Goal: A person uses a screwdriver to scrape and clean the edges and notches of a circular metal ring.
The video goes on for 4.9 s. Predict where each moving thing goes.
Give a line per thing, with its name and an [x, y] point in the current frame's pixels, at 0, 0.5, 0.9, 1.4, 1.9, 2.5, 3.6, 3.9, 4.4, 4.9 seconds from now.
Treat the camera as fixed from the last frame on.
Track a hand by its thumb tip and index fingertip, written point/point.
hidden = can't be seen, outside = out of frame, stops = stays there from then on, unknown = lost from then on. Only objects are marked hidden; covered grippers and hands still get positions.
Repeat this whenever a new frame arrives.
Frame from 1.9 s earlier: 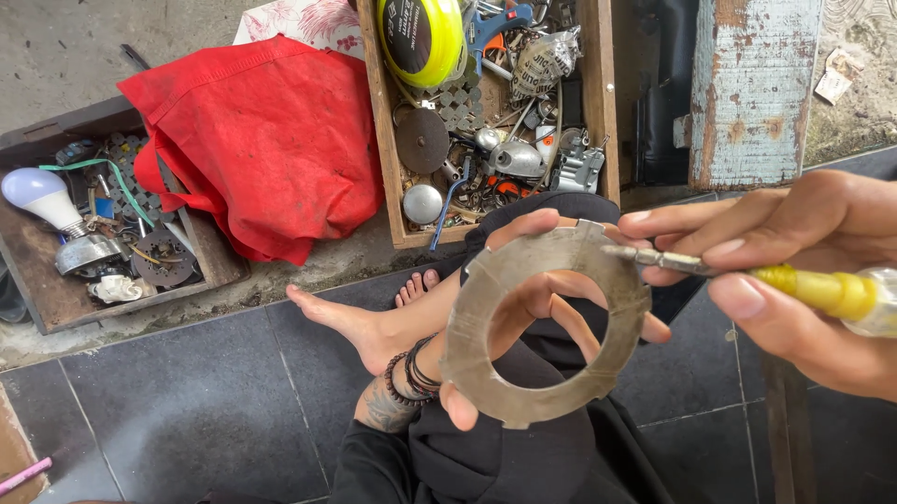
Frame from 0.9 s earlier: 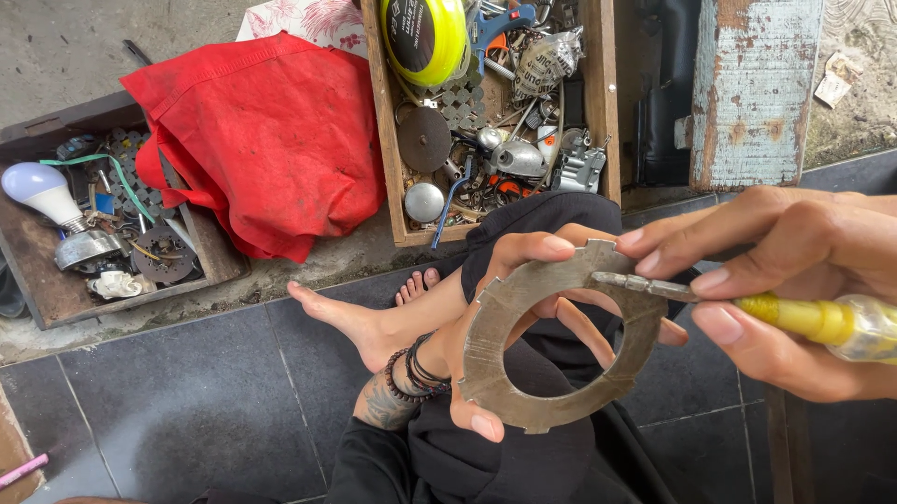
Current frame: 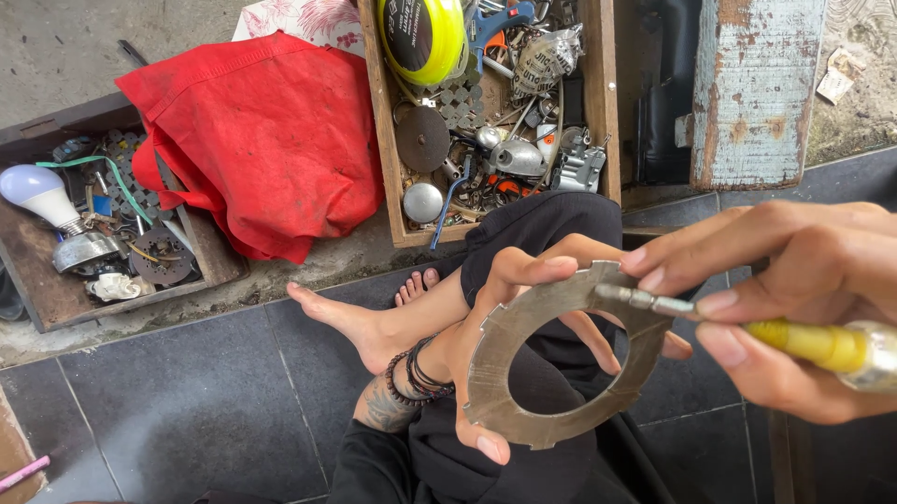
notched metal ring: [568, 356] [566, 355] [553, 357] [534, 369] stops
yellow-handled screwdriver: [760, 328] [758, 332] [762, 328] [752, 389] [747, 402] [744, 409] [746, 409] [748, 408] [750, 393] [752, 380]
left hand: [507, 459]/[556, 261] [497, 447]/[557, 255] [568, 252]/[656, 295] [427, 458]/[561, 254] [437, 466]/[568, 256] [446, 468]/[571, 256] [461, 476]/[565, 266] [460, 474]/[565, 268] [455, 468]/[562, 264] [461, 453]/[564, 255]
right hand: [708, 327]/[742, 313] [708, 333]/[747, 319] [707, 328]/[746, 318] [671, 366]/[698, 361] [666, 384]/[682, 380] [662, 371]/[677, 384] [670, 379]/[690, 391] [666, 373]/[688, 384] [668, 361]/[692, 376] [673, 340]/[693, 362]

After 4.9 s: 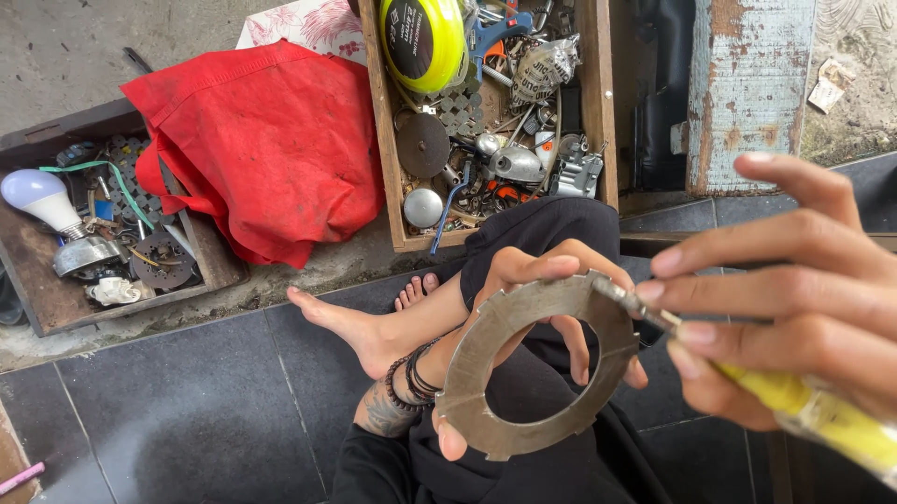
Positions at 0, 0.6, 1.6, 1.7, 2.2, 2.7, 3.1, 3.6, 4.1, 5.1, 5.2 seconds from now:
yellow-handled screwdriver: [747, 375] [747, 376] [741, 413] [746, 386] [744, 405] [749, 398] [749, 398] [752, 377] [777, 305] [755, 362] [754, 356]
left hand: [462, 453]/[563, 255] [463, 450]/[563, 258] [471, 452]/[571, 257] [468, 453]/[560, 258] [469, 456]/[570, 259] [466, 463]/[569, 273] [466, 459]/[566, 267] [479, 457]/[585, 268] [458, 473]/[571, 285] [550, 473]/[492, 298] [557, 467]/[493, 305]
right hand: [670, 338]/[690, 359] [667, 334]/[696, 359] [657, 374]/[675, 392] [667, 353]/[692, 367] [668, 374]/[679, 387] [681, 368]/[709, 388] [686, 380]/[719, 389] [688, 357]/[721, 368] [722, 292]/[767, 276] [700, 349]/[726, 351] [698, 340]/[728, 342]

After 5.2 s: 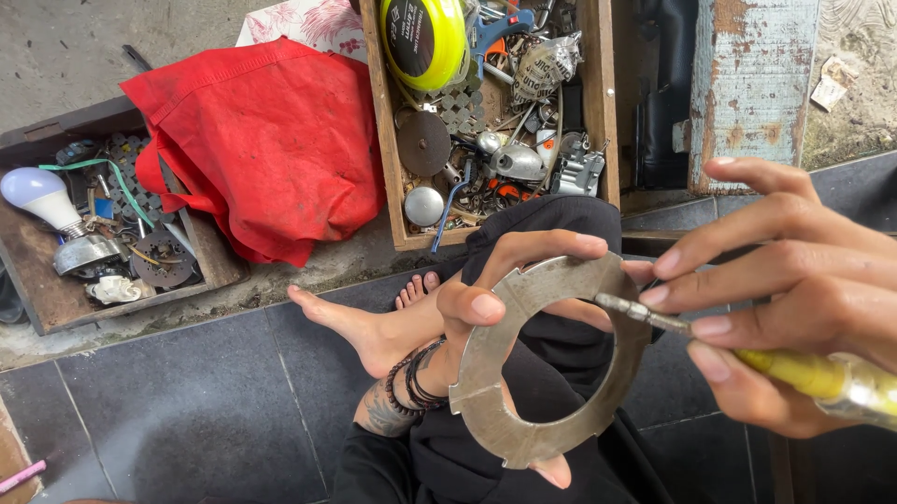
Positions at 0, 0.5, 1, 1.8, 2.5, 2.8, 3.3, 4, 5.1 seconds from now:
yellow-handled screwdriver: [757, 358] [763, 349] [759, 364] [765, 328] [768, 336] [765, 337] [769, 319] [760, 359] [760, 344]
left hand: [559, 468]/[496, 307] [575, 470]/[503, 331] [577, 470]/[508, 332] [572, 464]/[503, 327] [577, 466]/[504, 331] [575, 463]/[503, 329] [576, 466]/[507, 322] [576, 470]/[505, 333] [567, 462]/[505, 327]
right hand: [700, 342]/[731, 344] [706, 338]/[738, 335] [702, 350]/[734, 349] [709, 318]/[746, 312] [717, 324]/[758, 321] [715, 329]/[751, 328] [718, 312]/[762, 299] [709, 357]/[745, 353] [707, 341]/[739, 334]

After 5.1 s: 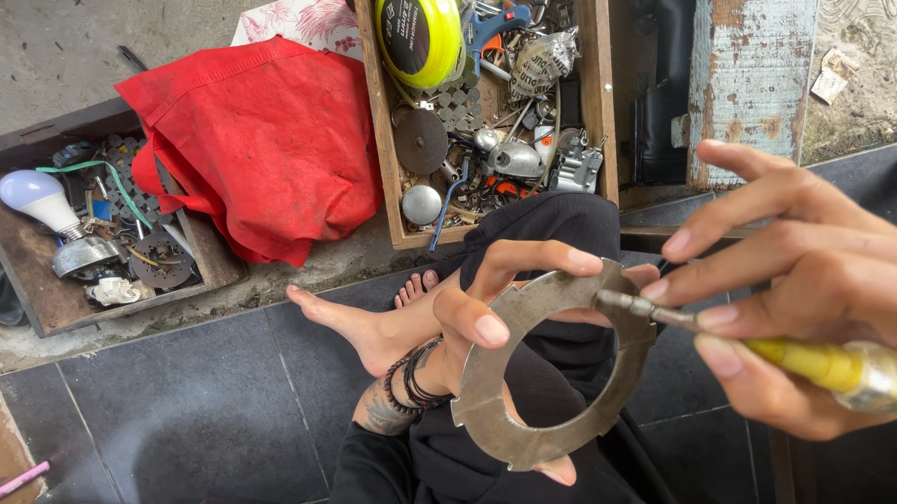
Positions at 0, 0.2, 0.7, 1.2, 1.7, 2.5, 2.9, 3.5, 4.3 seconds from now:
notched metal ring: [554, 365] [559, 368] [554, 364] [552, 370] [553, 367] [553, 368] [554, 363] [540, 346] [620, 284]
yellow-handled screwdriver: [761, 347] [752, 367] [764, 342] [764, 341] [764, 331] [756, 360] [760, 347] [789, 263] [793, 231]
left hand: [565, 466]/[499, 333] [579, 471]/[507, 337] [573, 468]/[497, 325] [561, 474]/[495, 335] [566, 470]/[494, 327] [571, 470]/[500, 331] [576, 466]/[495, 327] [593, 440]/[480, 293] [634, 350]/[557, 213]
right hand: [707, 344]/[739, 337] [705, 367]/[729, 364] [710, 336]/[744, 331] [712, 335]/[750, 331] [712, 323]/[750, 317] [706, 352]/[739, 355] [704, 344]/[739, 339] [749, 262]/[780, 229] [771, 234]/[780, 208]

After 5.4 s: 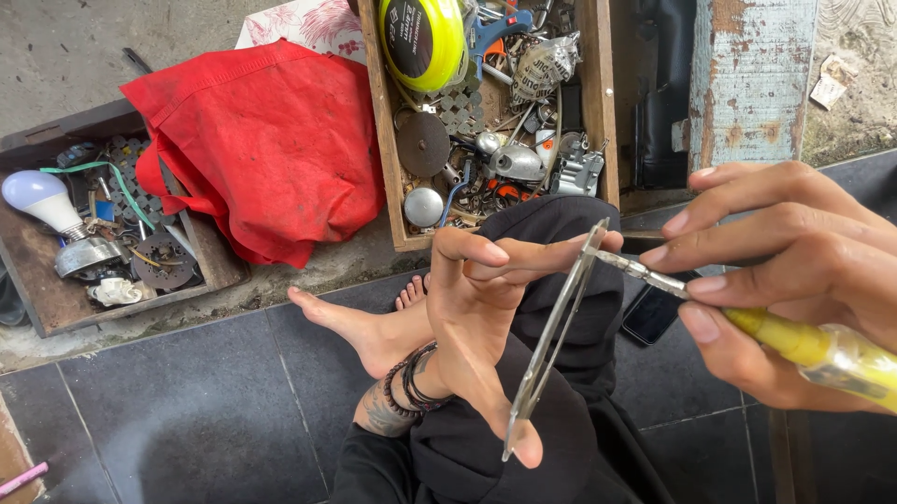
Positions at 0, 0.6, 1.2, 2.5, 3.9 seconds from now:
notched metal ring: [555, 339] [548, 350] [545, 344] [500, 274] [548, 341]
yellow-handled screwdriver: [748, 319] [749, 347] [750, 358] [754, 377] [619, 448]
left hand: [539, 456]/[499, 265] [533, 460]/[514, 262] [534, 449]/[547, 287] [456, 302]/[480, 254] [546, 386]/[570, 353]
right hand: [681, 308]/[725, 301] [685, 334]/[725, 325] [683, 345]/[720, 338] [690, 356]/[725, 352] [653, 455]/[628, 434]

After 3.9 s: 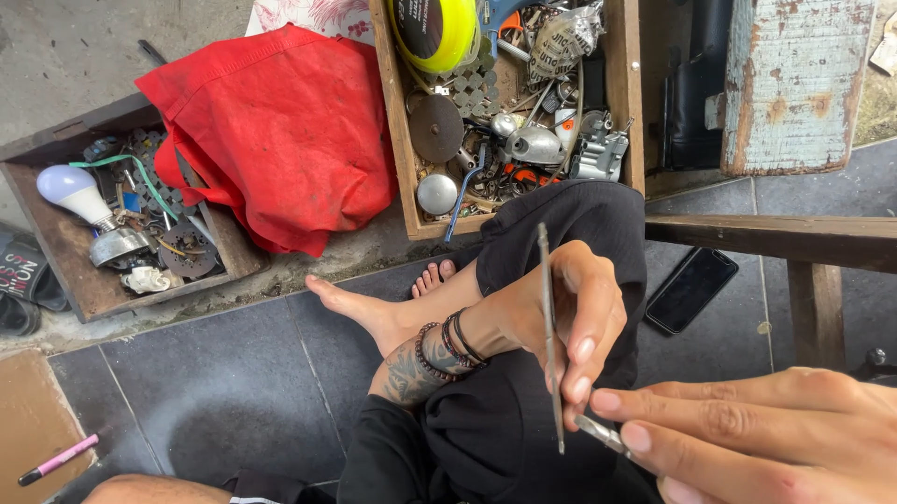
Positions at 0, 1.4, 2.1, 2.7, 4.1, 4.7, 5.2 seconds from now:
notched metal ring: [551, 337] [484, 240] [531, 232] [560, 214] [569, 283] [565, 270] [569, 216]
yellow-handled screwdriver: [625, 447] [746, 328] [743, 382] [758, 300] [747, 378] [765, 369] [743, 353]
left hand: [547, 383]/[573, 351] [386, 274]/[447, 135] [473, 269]/[526, 141] [458, 202]/[586, 183] [497, 288]/[618, 194] [475, 245]/[580, 206] [455, 183]/[573, 187]
right hand: [661, 455]/[636, 433] [681, 319]/[717, 304] [641, 345]/[664, 346] [666, 283]/[707, 284] [678, 377]/[703, 380] [689, 369]/[720, 367] [662, 342]/[686, 336]

